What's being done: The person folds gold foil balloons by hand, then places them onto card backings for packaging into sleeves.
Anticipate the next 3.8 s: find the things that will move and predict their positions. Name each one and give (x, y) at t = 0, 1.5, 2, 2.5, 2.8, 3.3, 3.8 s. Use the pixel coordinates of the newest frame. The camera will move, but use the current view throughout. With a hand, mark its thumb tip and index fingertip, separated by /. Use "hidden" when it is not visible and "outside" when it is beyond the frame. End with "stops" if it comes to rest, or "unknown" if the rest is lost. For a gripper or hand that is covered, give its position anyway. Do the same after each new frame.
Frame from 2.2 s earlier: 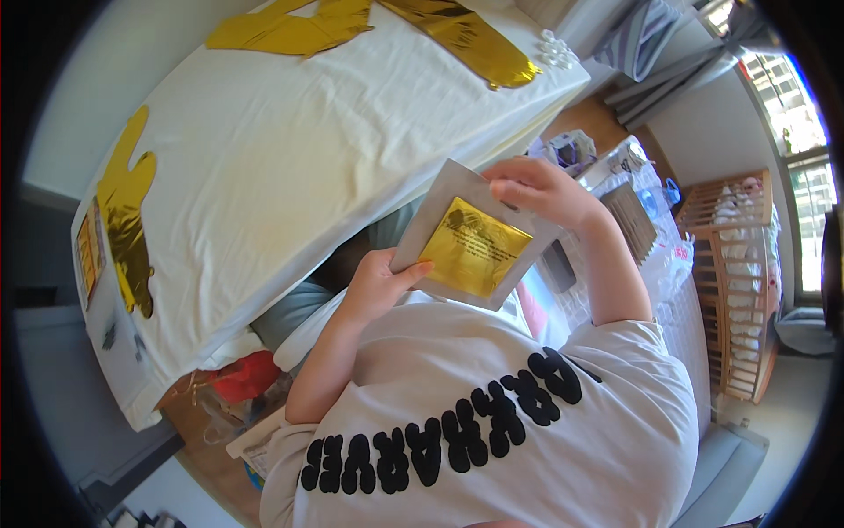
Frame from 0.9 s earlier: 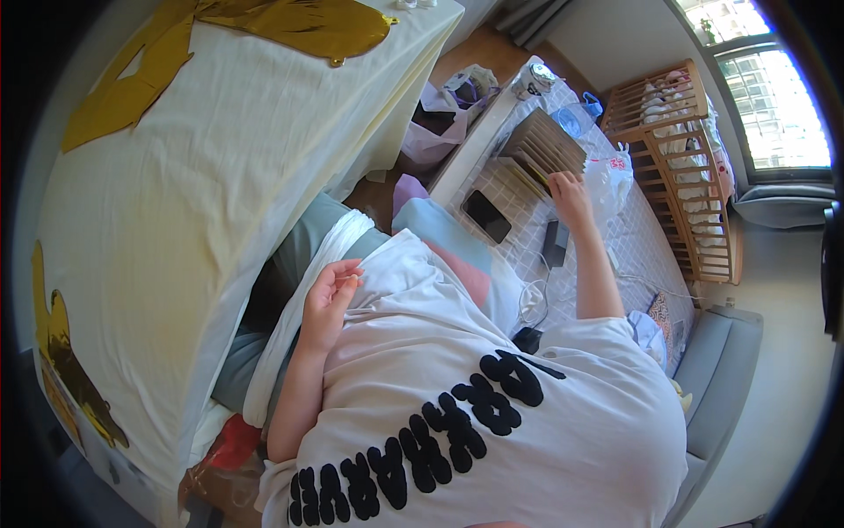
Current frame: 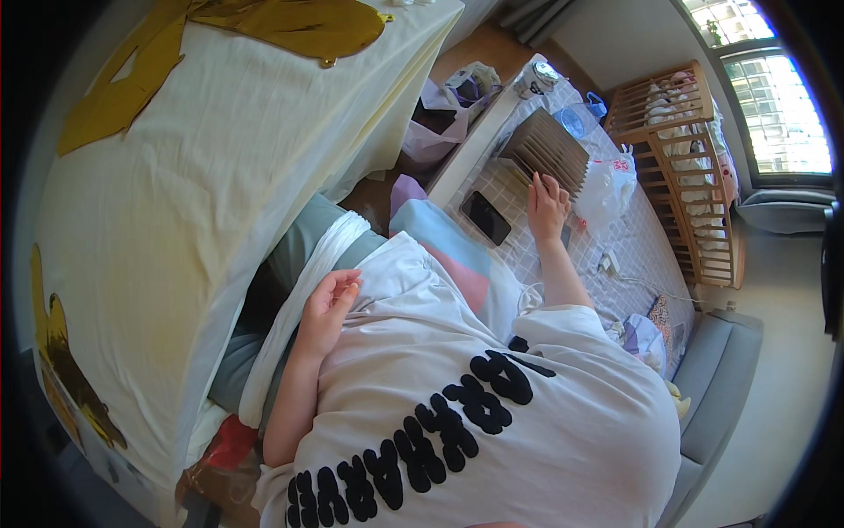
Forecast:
left hand: (353, 286)/(359, 274) (269, 392)/(269, 386) (251, 449)/(244, 438) (235, 430)/(237, 430) (241, 432)/(245, 433) (244, 433)/(248, 435) (317, 428)/(296, 417)
right hand: (531, 188)/(537, 175) (256, 419)/(237, 433) (241, 436)/(240, 437) (220, 432)/(214, 436) (226, 431)/(218, 429) (226, 428)/(216, 431) (290, 259)/(283, 256)

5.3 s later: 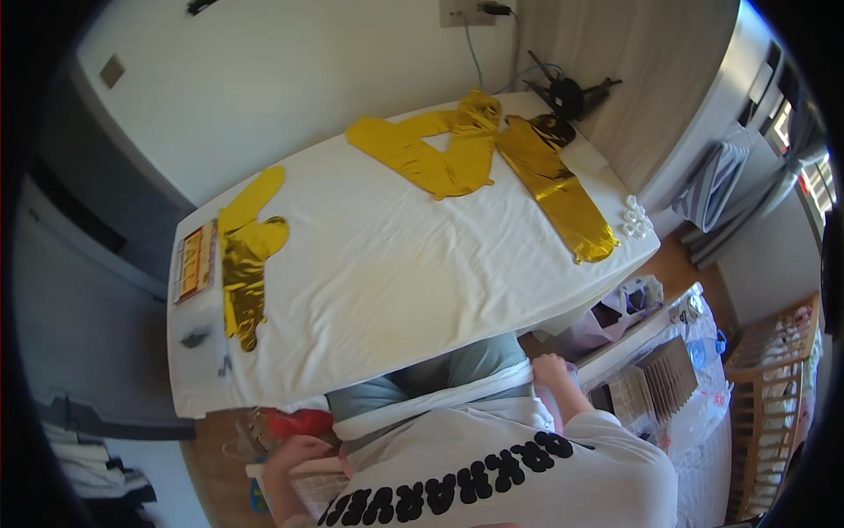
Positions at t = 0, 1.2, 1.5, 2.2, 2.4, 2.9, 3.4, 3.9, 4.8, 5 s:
gold foil letter A balloon: (448, 169) (448, 169) (453, 150) (436, 145) (443, 144) (449, 153) (439, 144) (430, 117) outside outside
left hand: (305, 449)/(306, 441) (430, 172)/(418, 156) (443, 186)/(440, 164) (434, 188)/(432, 161) (438, 186)/(430, 149) (439, 195)/(442, 168) (438, 195)/(434, 169) (437, 191)/(425, 172) (439, 193)/(427, 170) (430, 188)/(405, 150)
right hand: (532, 371)/(537, 370) (464, 180)/(468, 176) (455, 170)/(465, 167) (442, 136)/(443, 131) (444, 143)/(448, 136) (453, 144)/(451, 138) (437, 105)/(437, 100) (474, 60)/(481, 59) outside outside

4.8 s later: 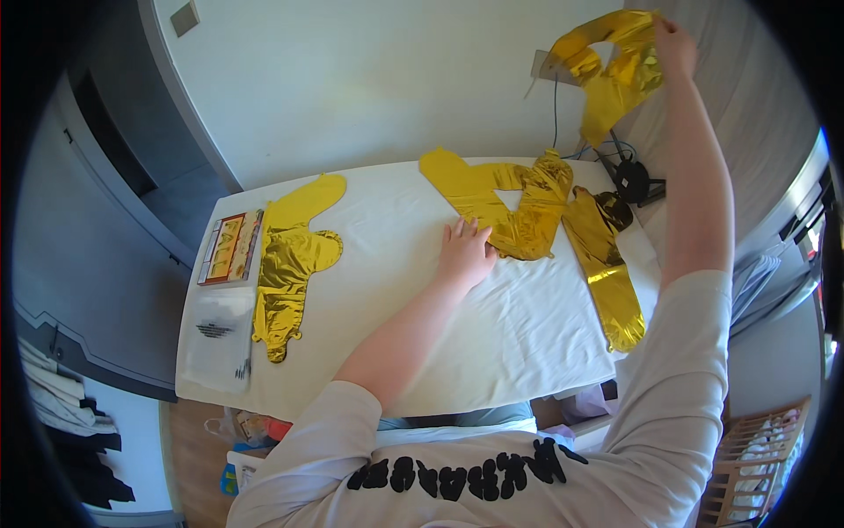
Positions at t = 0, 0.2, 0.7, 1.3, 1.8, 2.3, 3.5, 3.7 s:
gold foil letter A balloon: (620, 69) (630, 78) (591, 421) (467, 391) (384, 406) stops
left hand: (493, 251)/(487, 225) (487, 245)/(473, 202) (553, 408)/(560, 379) (404, 325)/(392, 272) (345, 300)/(338, 261) unknown
right hand: (655, 16)/(660, 19) (648, 48)/(648, 40) (653, 484)/(653, 488) (453, 223)/(469, 191) (460, 302)/(454, 286) (499, 512)/(496, 509) (460, 511)/(439, 491) unknown

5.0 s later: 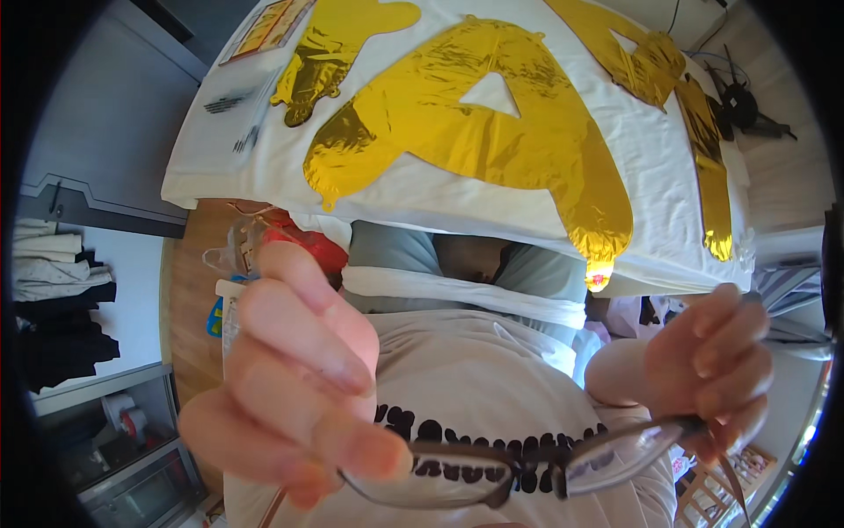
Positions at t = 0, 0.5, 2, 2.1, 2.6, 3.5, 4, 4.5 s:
gold foil letter F balloon: (330, 50) (330, 50) (312, 31) (322, 28) (318, 22) outside (537, 21) (521, 81)
left hand: (328, 508)/(318, 468) outside/(206, 502) unknown
right hand: (662, 475)/(701, 454) (704, 420)/(765, 347) (312, 122)/(308, 108) (314, 124)/(313, 112) (319, 99)/(325, 93) unknown

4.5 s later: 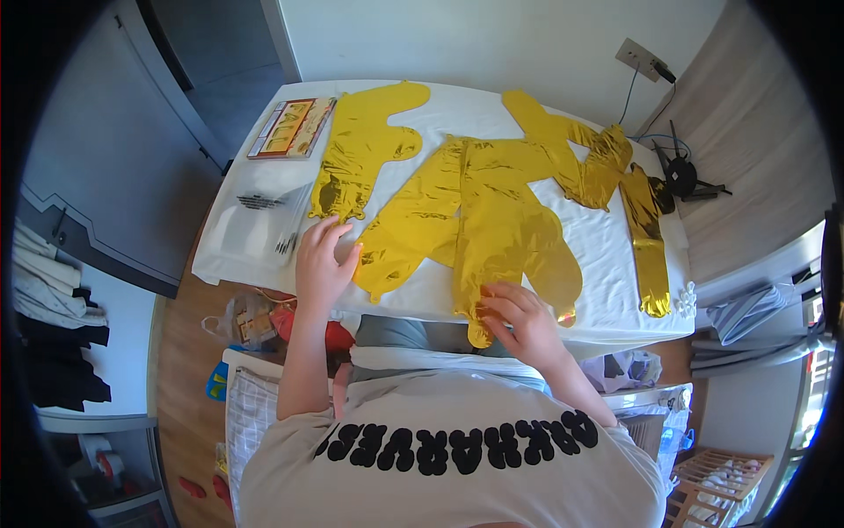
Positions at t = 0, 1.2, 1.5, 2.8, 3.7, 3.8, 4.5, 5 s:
gold foil letter L balloon: (648, 240) (648, 240) (648, 240) (653, 239) (654, 238) (654, 239) (663, 242) (665, 235)
left hand: (356, 246)/(346, 227) (345, 241)/(342, 229) (438, 236)/(443, 221) (642, 270)/(641, 265) (643, 270)/(635, 262) (643, 274)/(638, 264) (636, 290)/(656, 254) (638, 287)/(646, 275)
right hand: (489, 321)/(488, 302) (563, 290)/(559, 280) (659, 295)/(662, 287) (658, 275)/(658, 277) (648, 300)/(649, 296) (649, 299)/(650, 296) (667, 281)/(674, 280) (677, 245)/(681, 238)

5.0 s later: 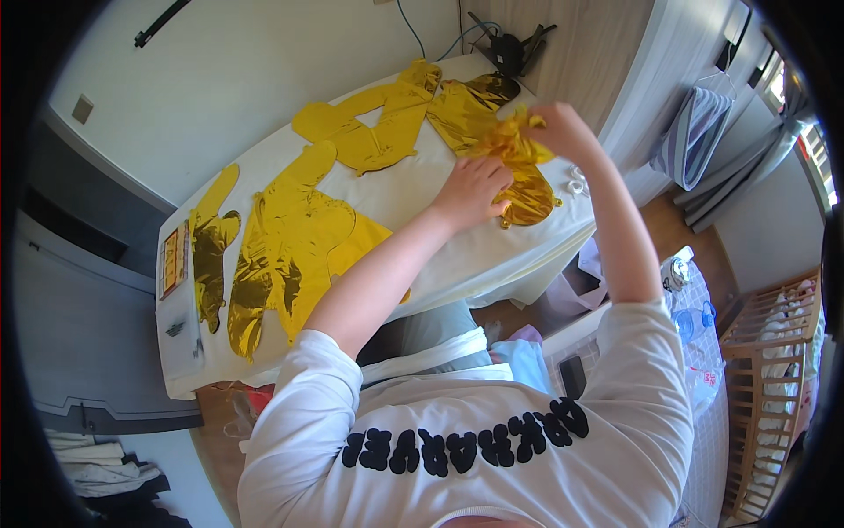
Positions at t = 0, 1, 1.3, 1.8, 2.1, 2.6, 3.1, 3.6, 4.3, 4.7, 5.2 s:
gold foil letter L balloon: (491, 129) (500, 198) (484, 241) (293, 273) (300, 258) (299, 263) (301, 257) stops
left hand: (506, 202)/(501, 185) (480, 130)/(505, 128) (479, 264)/(495, 234) (273, 264)/(286, 239) (277, 228)/(259, 207) (298, 255)/(289, 219) (286, 230)/(273, 201) (287, 240)/(276, 211) (278, 230)/(270, 204) (291, 246)/(282, 212) (270, 227)/(261, 199)
right hand: (523, 127)/(527, 116) (533, 336)/(543, 308) (620, 219)/(545, 203) (342, 173)/(340, 181) (318, 186)/(333, 187) (347, 228)/(345, 225) stops

